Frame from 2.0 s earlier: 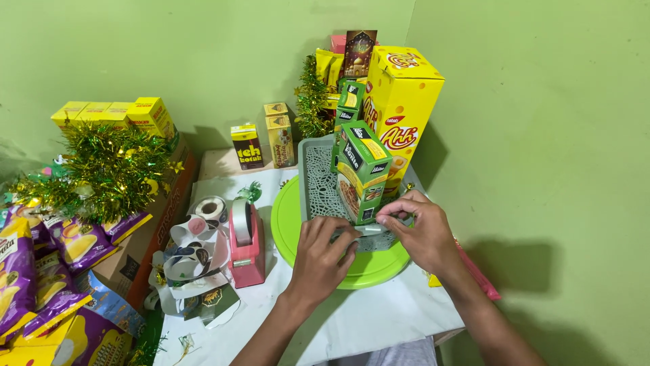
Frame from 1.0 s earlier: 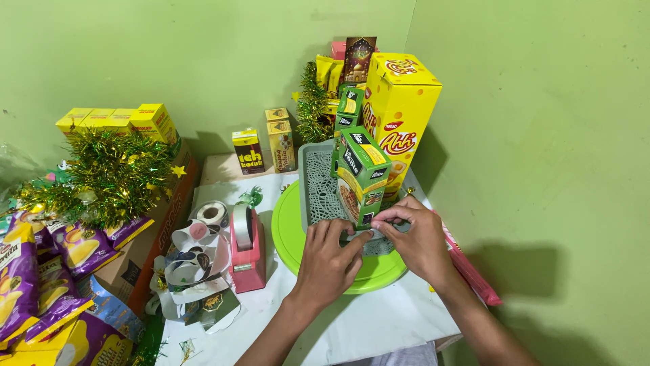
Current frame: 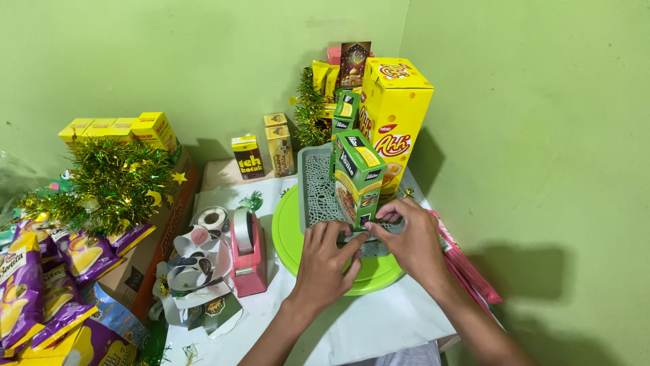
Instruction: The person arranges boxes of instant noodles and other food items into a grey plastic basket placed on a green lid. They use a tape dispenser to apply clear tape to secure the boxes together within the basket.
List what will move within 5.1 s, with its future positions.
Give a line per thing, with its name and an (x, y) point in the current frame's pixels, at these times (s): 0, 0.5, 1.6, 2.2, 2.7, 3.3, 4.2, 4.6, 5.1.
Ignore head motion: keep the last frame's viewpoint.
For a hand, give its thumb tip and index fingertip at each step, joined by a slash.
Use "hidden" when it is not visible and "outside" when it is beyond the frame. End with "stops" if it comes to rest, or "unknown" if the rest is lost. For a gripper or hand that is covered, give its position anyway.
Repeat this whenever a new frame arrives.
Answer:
left hand: (356, 253)/(366, 232) (356, 252)/(368, 231) (353, 249)/(360, 234) (353, 249)/(362, 237) (355, 249)/(363, 239) (357, 247)/(365, 243) (363, 239)/(364, 240) stops
right hand: (367, 226)/(378, 218) (365, 223)/(378, 216) (385, 237)/(374, 230) (383, 246)/(371, 236) (380, 247)/(372, 237) (380, 247)/(369, 241) (375, 239)/(367, 238) (377, 238)/(369, 234) (382, 239)/(373, 238)

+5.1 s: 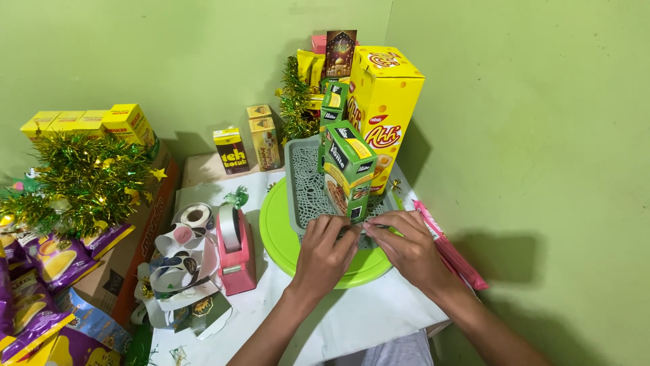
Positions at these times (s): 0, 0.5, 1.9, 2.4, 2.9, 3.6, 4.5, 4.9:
left hand: (354, 232)/(357, 232) (345, 234)/(346, 229) (349, 238)/(349, 230) (353, 242)/(360, 226) (367, 230)/(358, 232) (362, 231)/(361, 231) (365, 231)/(367, 228) (332, 236)/(328, 229)
right hand: (374, 232)/(365, 232) (370, 219)/(374, 204) (371, 236)/(363, 226) (374, 235)/(368, 230) (373, 235)/(371, 229) (373, 229)/(368, 225) (376, 231)/(371, 226) (376, 234)/(376, 227)

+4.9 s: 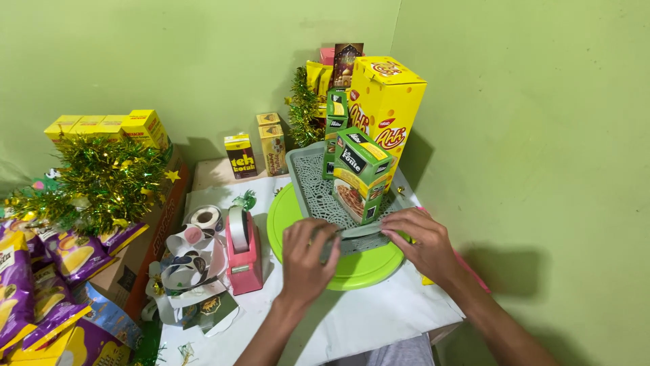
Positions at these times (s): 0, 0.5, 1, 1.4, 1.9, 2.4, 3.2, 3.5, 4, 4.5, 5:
strip of clear tape: hidden hidden hidden hidden hidden hidden hidden hidden hidden (236, 253) (238, 267)
left hand: (338, 236)/(335, 229) (341, 245)/(340, 236) (346, 243)/(342, 228) (347, 245)/(346, 235) (357, 244)/(355, 238) (334, 237)/(333, 222) (311, 237)/(313, 226) (227, 249)/(227, 248) (235, 254)/(238, 262) (231, 256)/(233, 261) (236, 274)/(239, 281)
right hand: (381, 235)/(381, 228) (391, 230)/(393, 223) (395, 224)/(392, 221) (396, 226)/(395, 221) (402, 221)/(400, 217) (373, 249)/(372, 228) (399, 219)/(391, 210) (346, 264)/(342, 248) (242, 289)/(243, 255) (249, 281)/(248, 260) (252, 281)/(248, 260)

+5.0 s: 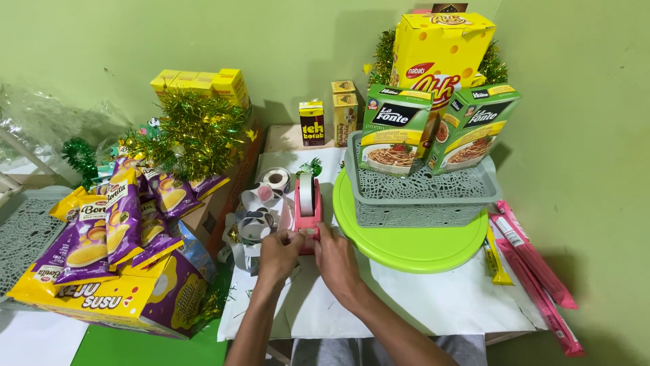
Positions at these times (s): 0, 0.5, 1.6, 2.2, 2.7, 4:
strip of clear tape: (306, 230) (307, 236) (307, 244) (304, 246) (305, 249) (408, 232)
left hand: (303, 235)/(305, 242) (306, 238)/(306, 248) (308, 238)/(299, 253) (303, 239)/(299, 250) (303, 244)/(297, 256) (408, 234)/(405, 231)
right hand: (318, 245)/(316, 224) (313, 244)/(316, 224) (308, 251)/(304, 260) (304, 252)/(301, 261) (305, 256)/(303, 265) (416, 228)/(416, 211)

